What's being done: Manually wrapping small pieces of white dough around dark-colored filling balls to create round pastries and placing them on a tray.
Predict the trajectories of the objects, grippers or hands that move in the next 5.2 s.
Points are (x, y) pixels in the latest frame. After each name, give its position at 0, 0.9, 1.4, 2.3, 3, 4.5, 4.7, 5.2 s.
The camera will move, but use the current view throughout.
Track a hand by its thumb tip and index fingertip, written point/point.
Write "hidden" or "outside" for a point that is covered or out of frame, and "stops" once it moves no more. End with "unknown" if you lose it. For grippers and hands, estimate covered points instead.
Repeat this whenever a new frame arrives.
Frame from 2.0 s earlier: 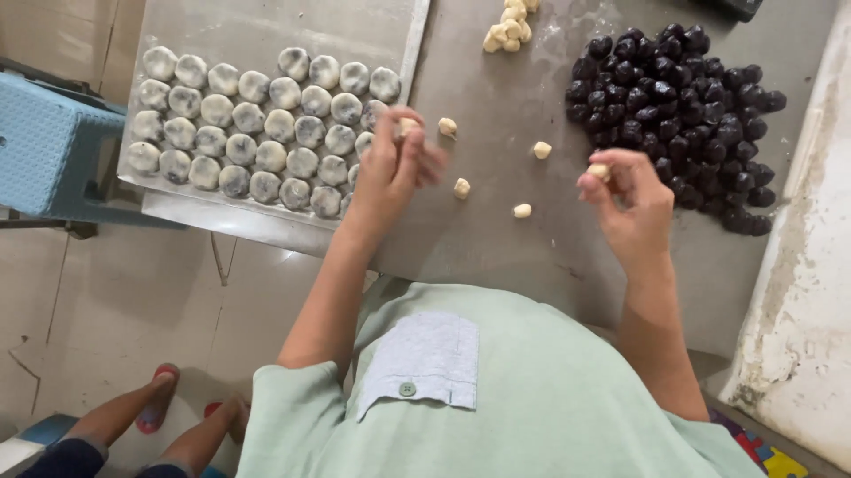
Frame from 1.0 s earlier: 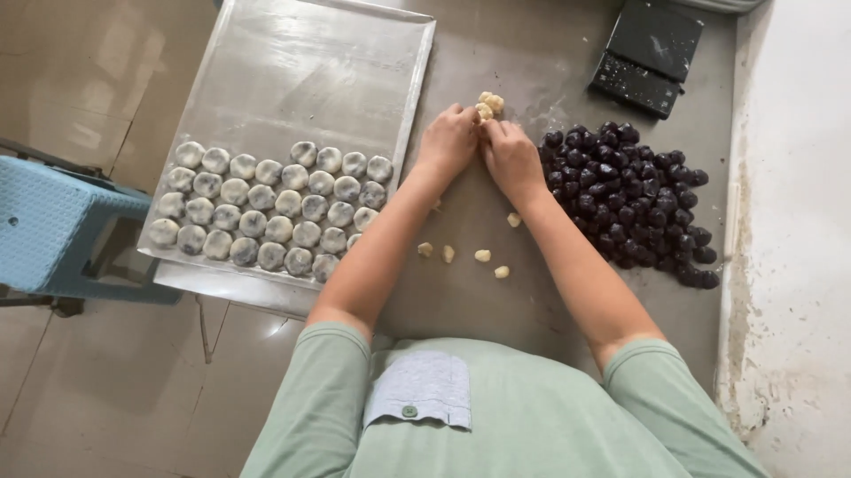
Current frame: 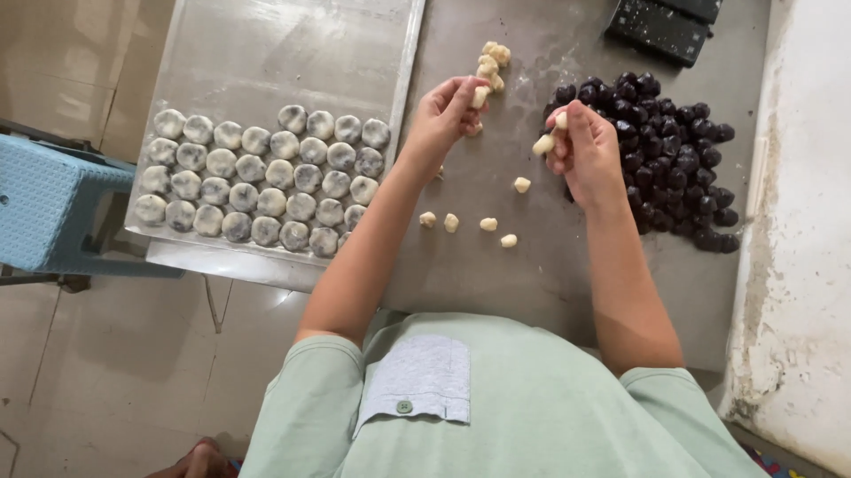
small white dough piece: (480, 96) (467, 166) stops
small white dough piece: (543, 145) (506, 181) (490, 198) stops
small white dough piece: (562, 119) (523, 182) (534, 198) (555, 225) stops
small white dough piece: hidden hidden hidden (541, 83) (538, 137) (516, 140) stops
small white dough piece: hidden hidden hidden (488, 64) hidden (450, 251) stops
left hand: (472, 81)/(489, 89) (505, 188)/(508, 182) (488, 134)/(497, 116) (490, 87)/(484, 90) (414, 86)/(430, 84) (496, 87)/(497, 76) (495, 83)/(497, 75) (487, 54)/(488, 89)
right hand: (573, 104)/(549, 128) (526, 189)/(521, 171) (524, 197)/(521, 178) (540, 87)/(533, 71) (539, 119)/(534, 132) (508, 87)/(511, 83) (499, 88)/(514, 87) (539, 48)/(522, 83)

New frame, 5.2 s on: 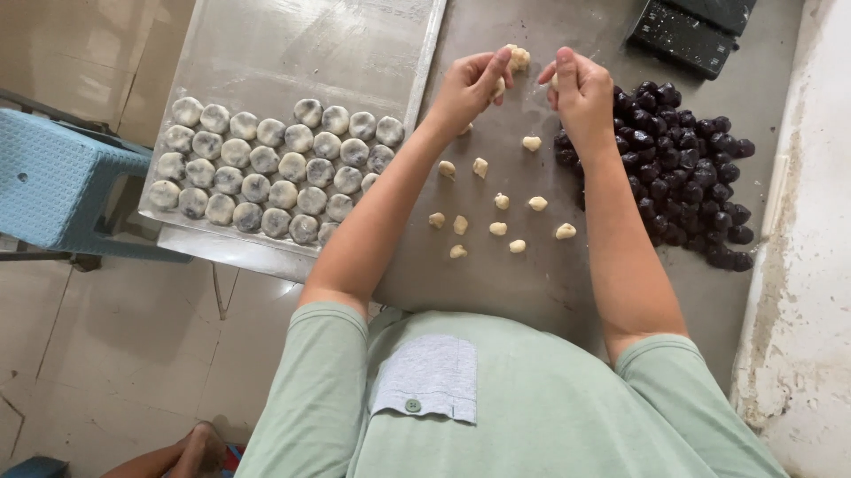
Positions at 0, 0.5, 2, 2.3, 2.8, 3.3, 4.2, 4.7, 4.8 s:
small white dough piece: (555, 81) (547, 99) (524, 109) stops
small white dough piece: (499, 88) (464, 82) (474, 90) stops
small white dough piece: hidden hidden (526, 72) (527, 75) (549, 60) (608, 177) (567, 268) stops
small white dough piece: hidden hidden hidden hidden (513, 69) (472, 107) hidden hidden hidden
left hand: (508, 54)/(506, 89) (466, 47)/(467, 91) (506, 36)/(485, 64) (490, 59)/(500, 29) (523, 51)/(533, 46) (481, 74)/(463, 121) (489, 286)/(500, 281) stops
right hand: (561, 51)/(542, 85) (547, 79)/(544, 99) (526, 70)/(546, 80) (529, 87)/(535, 69) (540, 65)/(553, 58) (610, 159)/(598, 186) (558, 280)/(558, 257) (552, 277)/(562, 257) (551, 281)/(562, 257)

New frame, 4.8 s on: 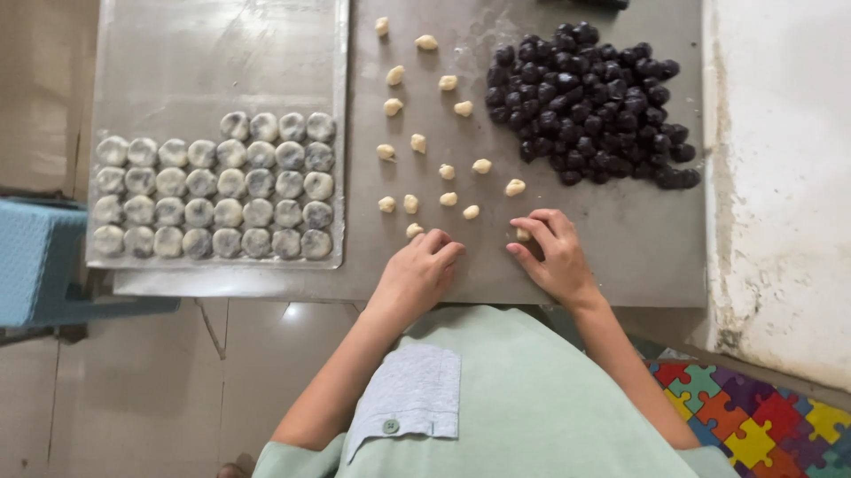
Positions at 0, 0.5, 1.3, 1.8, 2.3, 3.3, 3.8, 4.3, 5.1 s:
dark filling ball: hidden hidden hidden hidden (630, 223) (476, 174) stops
dark filling ball: hidden hidden (683, 150) (650, 196) (658, 225) (518, 188) (511, 191) stops
dark filling ball: hidden hidden hidden hidden (680, 225) (573, 232) (522, 235) stops
dark filling ball: hidden hidden hidden hidden hidden hidden hidden (669, 206) (589, 214)
left hand: (448, 270)/(454, 258) (471, 261)/(478, 241) (483, 261)/(490, 258) (579, 253)/(592, 235) (628, 242)/(629, 219) (475, 174)/(479, 163) (505, 169)/(512, 148) (632, 194)/(654, 191) (379, 257)/(403, 295)
right hand: (509, 247)/(514, 221) (639, 203)/(644, 181) (673, 152)/(686, 137) (642, 198)/(665, 184) (683, 229)/(687, 213) (508, 192)/(520, 177) (519, 241)/(521, 225) (647, 209)/(684, 188) (602, 202)/(584, 202)

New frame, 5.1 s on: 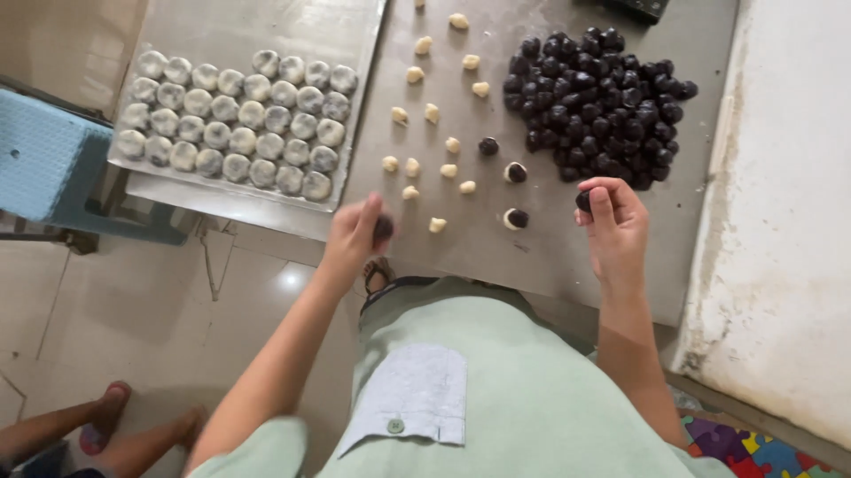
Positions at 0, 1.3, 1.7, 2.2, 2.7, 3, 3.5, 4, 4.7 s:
dark filling ball: (383, 227) hidden (453, 160) stops
dark filling ball: (586, 200) hidden hidden (468, 183) stops
dark filling ball: hidden hidden (676, 170) (507, 186) (456, 134) stops
dark filling ball: hidden hidden hidden (449, 179) (370, 141) (432, 98) stops
left hand: (375, 194)/(391, 238) (485, 159)/(495, 128) (515, 198)/(531, 180) (447, 169)/(464, 163) (367, 143)/(362, 126) (429, 106)/(431, 95) (570, 139)/(570, 132) (579, 159)/(592, 143) (585, 155)/(598, 142)
right hand: (599, 188)/(584, 187) (652, 166)/(675, 140) (667, 173)/(683, 158) (509, 182)/(504, 170) (461, 141)/(458, 130) (490, 127)/(483, 114) (597, 164)/(613, 138) (594, 166)/(612, 150) (594, 174)/(611, 161)

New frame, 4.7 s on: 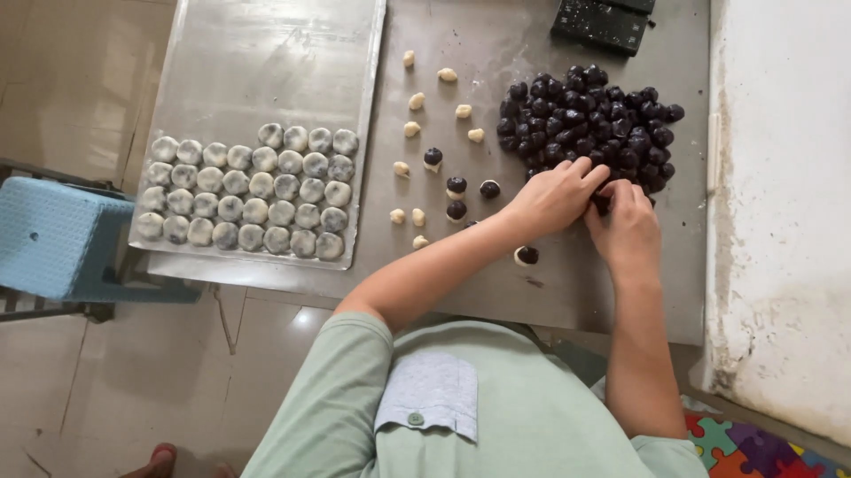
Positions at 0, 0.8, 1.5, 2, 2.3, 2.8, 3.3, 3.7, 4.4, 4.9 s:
dark filling ball: hidden (524, 153) (355, 254) (340, 217) (355, 211) (423, 215) stops
dark filling ball: (602, 202) (654, 179) (554, 223) (550, 242) (495, 241) (448, 274) hidden hidden (450, 276) (450, 276)
left hand: (582, 192)/(592, 179) (512, 152)/(530, 135) (336, 245)/(366, 244) (326, 217)/(340, 202) (355, 220)/(357, 199) (420, 225)/(423, 216) (554, 173)/(560, 158) (579, 152)/(586, 143) (583, 158)/(595, 148) (451, 99)/(474, 118)
right hand: (592, 208)/(607, 196) (660, 184)/(655, 168) (556, 220)/(541, 216) (559, 220)/(530, 239) (481, 237)/(487, 217) (442, 279)/(442, 270) (590, 172)/(596, 143) (596, 174)/(601, 151) (602, 171)/(607, 155) (606, 159)/(616, 139)

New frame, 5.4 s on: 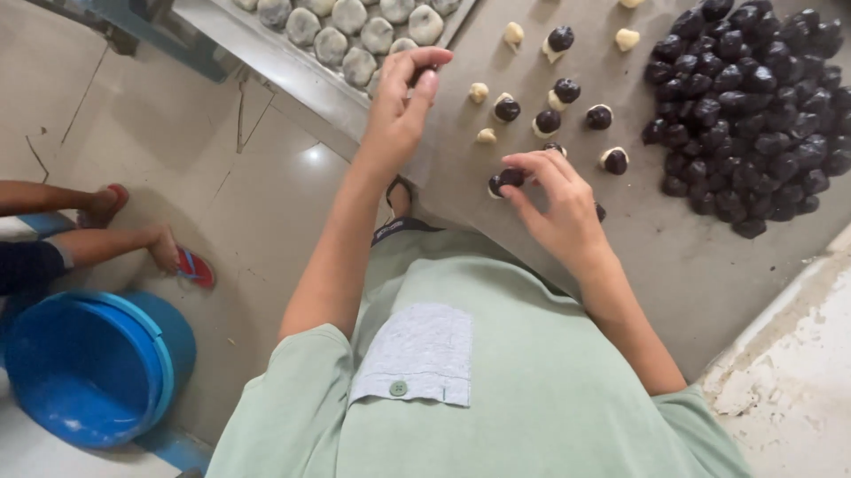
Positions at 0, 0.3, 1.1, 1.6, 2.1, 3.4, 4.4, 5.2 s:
dark filling ball: (425, 74) (448, 75) (479, 92) stops
dark filling ball: (512, 177) (503, 142) (484, 140) stops
left hand: (429, 75)/(447, 58) (446, 73)/(460, 62) (494, 56)/(508, 47) (671, 94)/(695, 87) (683, 103)/(716, 86) outside (663, 130)/(686, 127) outside
right hand: (507, 183)/(506, 164) (500, 148)/(501, 137) (700, 132)/(689, 120) (689, 123)/(714, 103) (779, 118)/(796, 87) (635, 72)/(634, 54) (687, 145)/(706, 122) (708, 90)/(721, 66)

